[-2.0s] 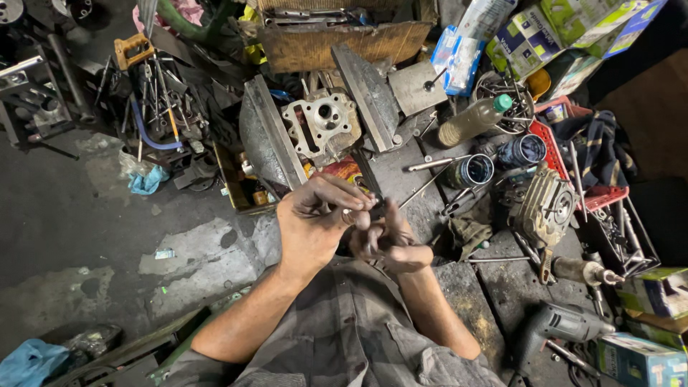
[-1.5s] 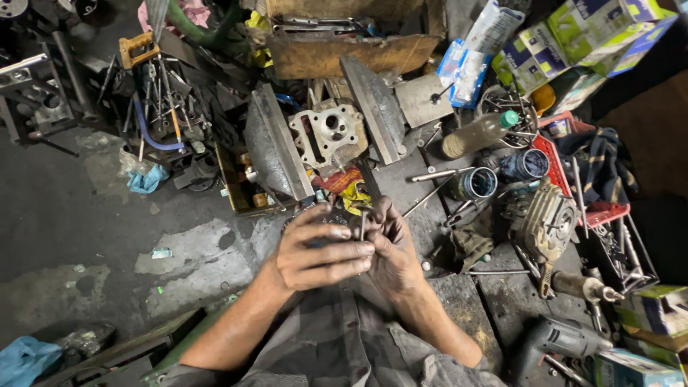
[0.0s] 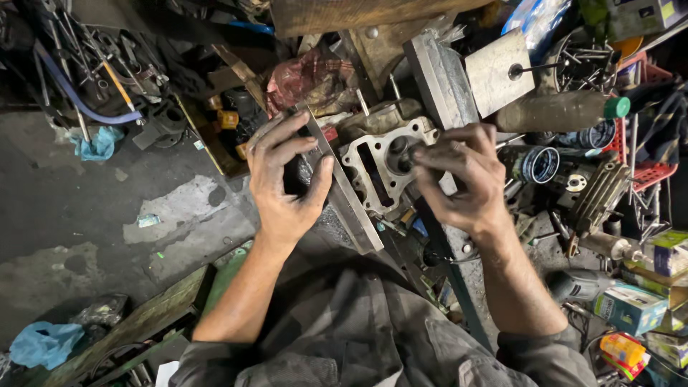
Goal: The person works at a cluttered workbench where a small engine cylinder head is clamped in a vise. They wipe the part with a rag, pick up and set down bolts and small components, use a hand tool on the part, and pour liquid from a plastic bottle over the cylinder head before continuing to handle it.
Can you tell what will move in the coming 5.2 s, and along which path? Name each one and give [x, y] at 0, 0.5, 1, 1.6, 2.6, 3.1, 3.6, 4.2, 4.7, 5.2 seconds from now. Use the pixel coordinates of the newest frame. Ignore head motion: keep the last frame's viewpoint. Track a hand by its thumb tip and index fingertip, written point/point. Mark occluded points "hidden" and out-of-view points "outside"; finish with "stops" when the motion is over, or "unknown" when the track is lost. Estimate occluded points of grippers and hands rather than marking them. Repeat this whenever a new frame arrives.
dirty olive rag: [527, 229] [527, 229] [527, 229] [510, 226] [426, 251] [454, 281] [438, 258] [424, 251] [446, 247] [450, 242]
long thin grey rod tool: [544, 236] [544, 236] [544, 236] [544, 236] [544, 236] [544, 236] [530, 240] [581, 287] [454, 234] [472, 288]
left hand: [331, 156]/[309, 141] [331, 157]/[313, 146] [328, 157]/[311, 141] [318, 186]/[309, 184] [428, 209]/[430, 217] [523, 293]/[491, 280] [446, 212]/[434, 245] [434, 206]/[438, 236] [445, 207]/[472, 217] [451, 194]/[513, 208]
right hand: [425, 162]/[421, 156] [444, 178]/[415, 168] [427, 182]/[407, 168] [501, 233]/[525, 220] [429, 289]/[447, 276] [432, 305]/[421, 278] [498, 242]/[496, 252] [535, 311]/[532, 311] [456, 264]/[470, 259] [457, 279]/[467, 283]

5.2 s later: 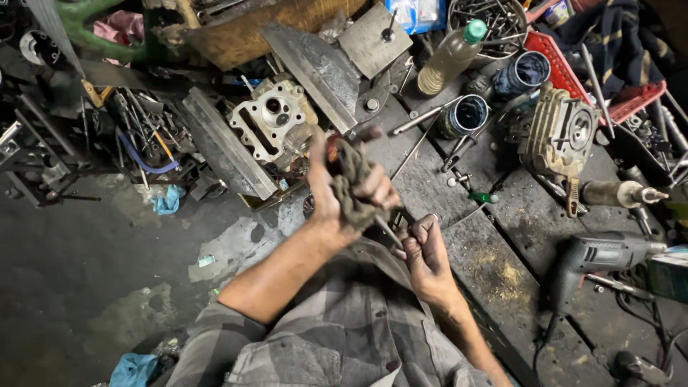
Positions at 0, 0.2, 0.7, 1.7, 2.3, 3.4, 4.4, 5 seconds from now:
dirty olive rag: [353, 185] [304, 157] [343, 172] [292, 153] [420, 110] stops
long thin grey rod tool: [382, 225] [362, 214] [457, 183] [435, 226] [416, 186] [321, 157] hidden hidden
left hand: [307, 128]/[378, 134] [250, 98]/[320, 98] [301, 160]/[334, 149] [264, 102]/[337, 116] [416, 200]/[422, 197] [309, 166]/[292, 96] [304, 179]/[279, 102] [303, 175]/[285, 106]
right hand: [406, 239]/[414, 241] [403, 242]/[413, 244] [433, 218]/[423, 209] [441, 268]/[430, 273] [417, 231]/[417, 221] [328, 152]/[323, 155] [326, 161]/[317, 155] [330, 166]/[321, 160]

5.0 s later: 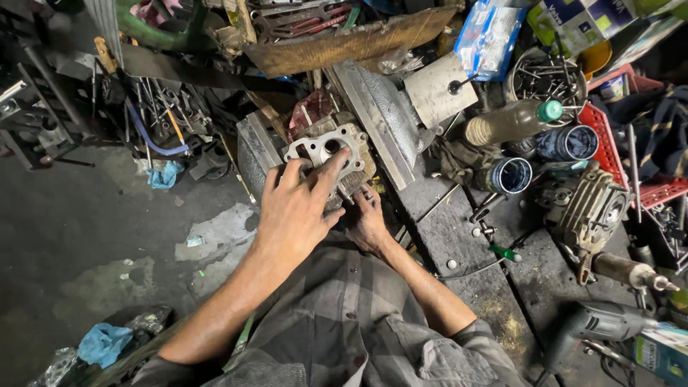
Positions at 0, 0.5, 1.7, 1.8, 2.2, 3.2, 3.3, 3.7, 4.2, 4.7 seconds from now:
plastic bottle with green cap: [510, 123] [510, 123] [510, 123] [510, 123] [510, 123] [408, 220] [410, 217] [403, 210] [393, 210] [414, 210]
left hand: [343, 214]/[343, 148] [341, 213]/[340, 145] [350, 251]/[350, 233] [346, 220]/[343, 206] [363, 187]/[348, 171] [352, 176]/[352, 170] [347, 170]/[346, 164] [341, 165]/[335, 158] [348, 165]/[339, 156] [349, 174]/[339, 161]
right hand: [356, 189]/[348, 182] [354, 181]/[347, 173] [352, 175]/[347, 170] [361, 176]/[358, 169] [519, 144]/[555, 139] [385, 213]/[404, 177] [382, 212]/[406, 184] [374, 214]/[405, 178] [368, 216]/[394, 175] [401, 223]/[437, 161]

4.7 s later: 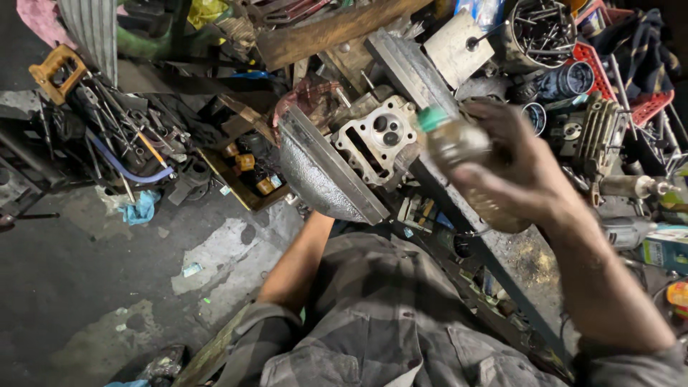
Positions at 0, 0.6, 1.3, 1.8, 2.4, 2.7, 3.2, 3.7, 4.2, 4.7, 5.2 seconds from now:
plastic bottle with green cap: [473, 168] [545, 62] [513, 61] [518, 63] [537, 68] stops
left hand: [359, 156]/[343, 146] [361, 170]/[335, 160] [357, 153]/[347, 140] [360, 158]/[342, 148] [350, 153]/[342, 147] [357, 160]/[350, 154] [366, 160]/[359, 153] [367, 162]/[360, 156] [370, 164]/[369, 158] [362, 158]/[358, 159] [361, 162]/[358, 162]
right hand: [470, 181]/[487, 115] [533, 75]/[587, 38] [512, 64]/[558, 29] [517, 66]/[577, 23] [401, 167]/[389, 167] [360, 134]/[339, 148] [367, 147]/[339, 158] [372, 149]/[346, 157] [369, 161]/[348, 174] [366, 150]/[340, 164] [368, 156]/[345, 165]

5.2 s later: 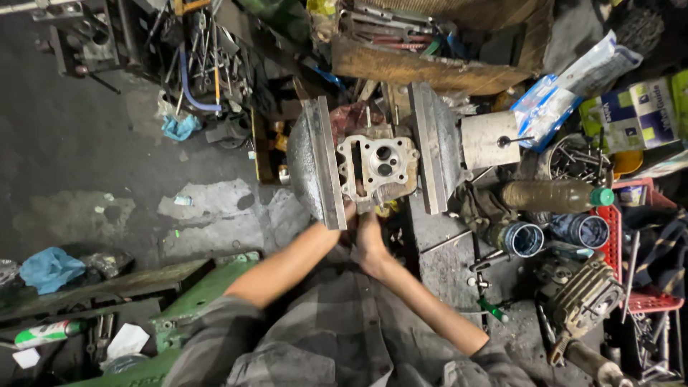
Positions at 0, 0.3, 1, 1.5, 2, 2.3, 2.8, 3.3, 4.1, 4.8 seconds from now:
left hand: [367, 192]/[367, 193] [375, 199]/[383, 207] [372, 200]/[369, 192] [371, 205]/[377, 209] [368, 203]/[372, 203] [366, 195]/[368, 191] [371, 201]/[374, 198] [376, 209]/[370, 195] [371, 208]/[378, 210] [368, 204]/[372, 206]

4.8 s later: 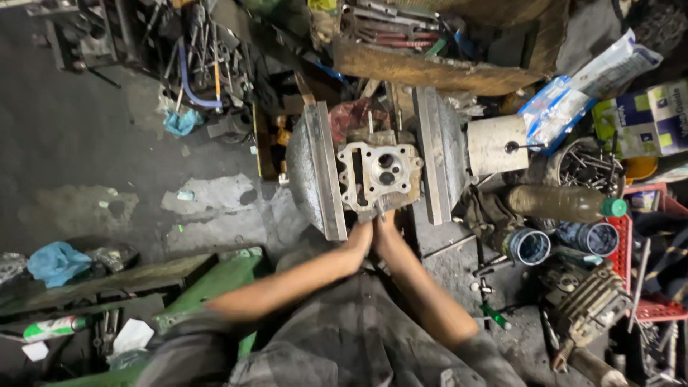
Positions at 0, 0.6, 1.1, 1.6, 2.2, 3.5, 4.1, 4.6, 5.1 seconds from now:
left hand: [371, 204]/[374, 204] [373, 203]/[374, 199] [372, 212]/[376, 209] [372, 208]/[372, 203] [369, 185]/[377, 186] [375, 199]/[384, 195] [372, 212]/[374, 214] [373, 212]/[373, 204] [368, 205]/[372, 204]

